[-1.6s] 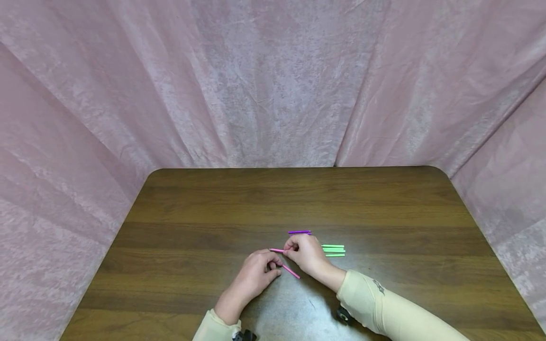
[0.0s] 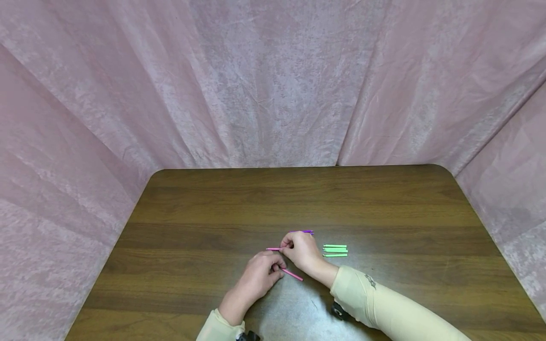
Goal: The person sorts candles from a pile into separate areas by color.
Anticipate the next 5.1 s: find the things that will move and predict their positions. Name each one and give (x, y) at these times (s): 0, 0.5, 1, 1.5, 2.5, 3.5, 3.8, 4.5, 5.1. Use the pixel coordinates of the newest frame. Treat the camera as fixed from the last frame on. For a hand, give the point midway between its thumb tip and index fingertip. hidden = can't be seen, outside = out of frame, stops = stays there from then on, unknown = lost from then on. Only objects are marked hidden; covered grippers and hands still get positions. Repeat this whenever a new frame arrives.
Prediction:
right hand: (280, 249) (281, 248) (281, 248) (281, 248) (282, 250) (286, 256) (289, 256) (296, 260) (298, 261)

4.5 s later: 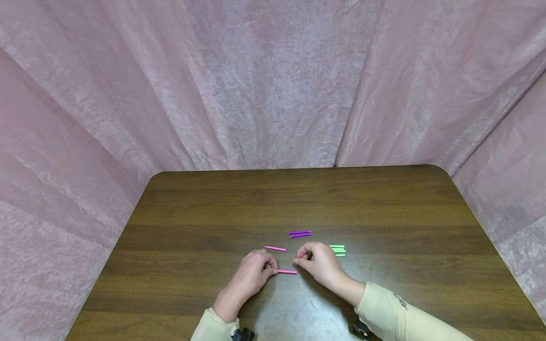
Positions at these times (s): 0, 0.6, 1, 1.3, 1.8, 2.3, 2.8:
pink candle: (286, 272) (284, 268) (282, 266) (280, 264) (278, 259) (277, 257) hidden
left hand: (274, 270) (271, 266) (269, 265) (267, 263) (265, 258) (265, 255) unknown
right hand: (294, 260) (296, 262) (297, 264) (298, 266) stops

